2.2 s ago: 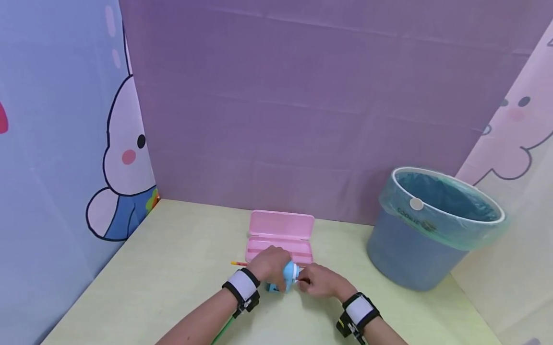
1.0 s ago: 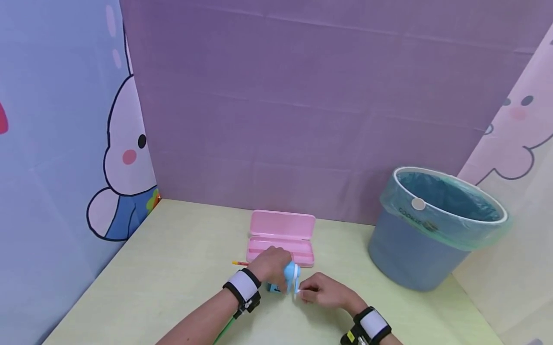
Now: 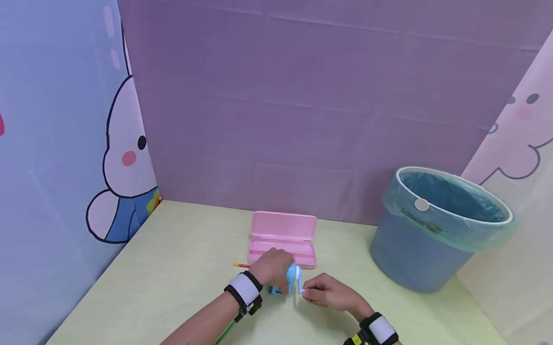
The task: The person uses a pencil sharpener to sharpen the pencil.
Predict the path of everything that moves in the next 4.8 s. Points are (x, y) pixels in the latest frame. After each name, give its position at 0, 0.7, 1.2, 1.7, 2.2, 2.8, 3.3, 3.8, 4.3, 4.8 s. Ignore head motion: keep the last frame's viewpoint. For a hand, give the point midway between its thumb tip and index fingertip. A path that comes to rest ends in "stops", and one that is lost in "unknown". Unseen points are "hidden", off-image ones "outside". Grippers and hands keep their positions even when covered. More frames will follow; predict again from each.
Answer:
right hand: (303, 291) (304, 288) (303, 285) (303, 283) (306, 272) (304, 269) (304, 263) (303, 257) stops

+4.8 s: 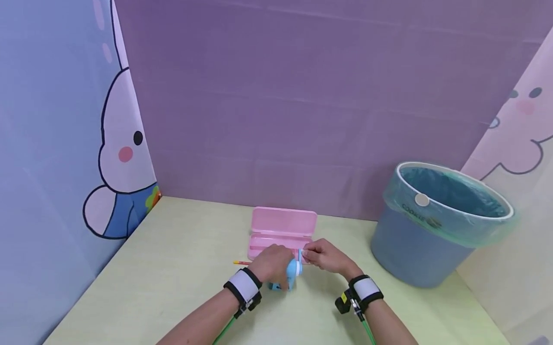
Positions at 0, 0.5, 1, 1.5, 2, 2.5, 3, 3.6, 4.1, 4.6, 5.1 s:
right hand: (300, 253) (299, 255) (301, 259) (300, 266) (298, 269) (301, 275) (301, 280) (301, 287) (302, 287) (302, 285) (302, 281)

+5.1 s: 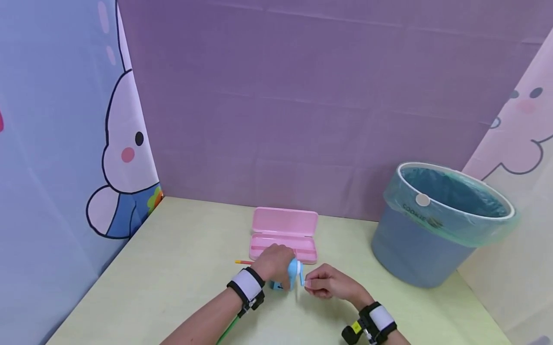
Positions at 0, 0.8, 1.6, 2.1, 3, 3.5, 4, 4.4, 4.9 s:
right hand: (304, 281) (305, 275) (306, 267) (305, 259) (302, 251) (303, 250) (301, 250) stops

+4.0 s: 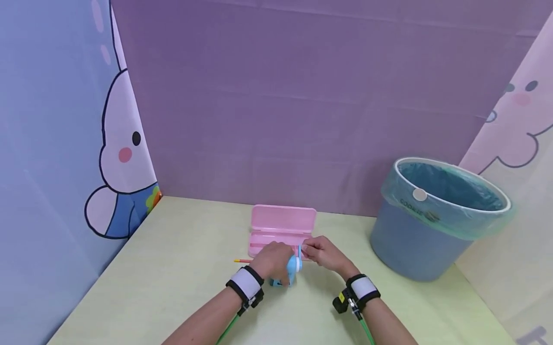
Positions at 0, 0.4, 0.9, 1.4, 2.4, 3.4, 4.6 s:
right hand: (300, 247) (300, 248) (298, 250) (300, 255) (301, 266) (301, 280) (302, 282)

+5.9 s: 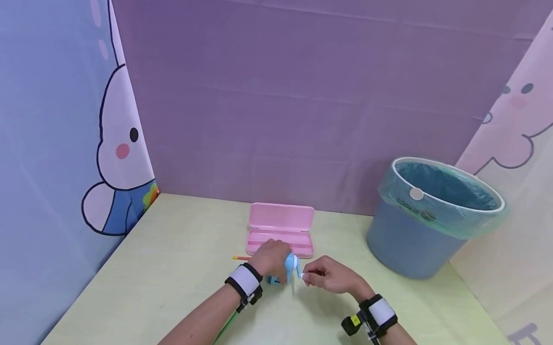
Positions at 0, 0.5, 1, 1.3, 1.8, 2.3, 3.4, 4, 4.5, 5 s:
right hand: (301, 274) (302, 270) (302, 264) (302, 258) (301, 255) (300, 249) (299, 245) (298, 247) (297, 249) (296, 256)

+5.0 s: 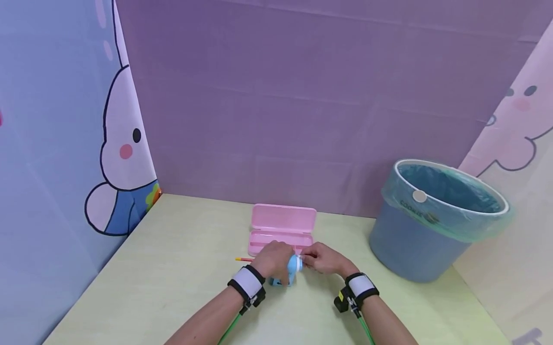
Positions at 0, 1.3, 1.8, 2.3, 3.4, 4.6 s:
right hand: (298, 258) (300, 268) (299, 272) (300, 279) (301, 282) (303, 274)

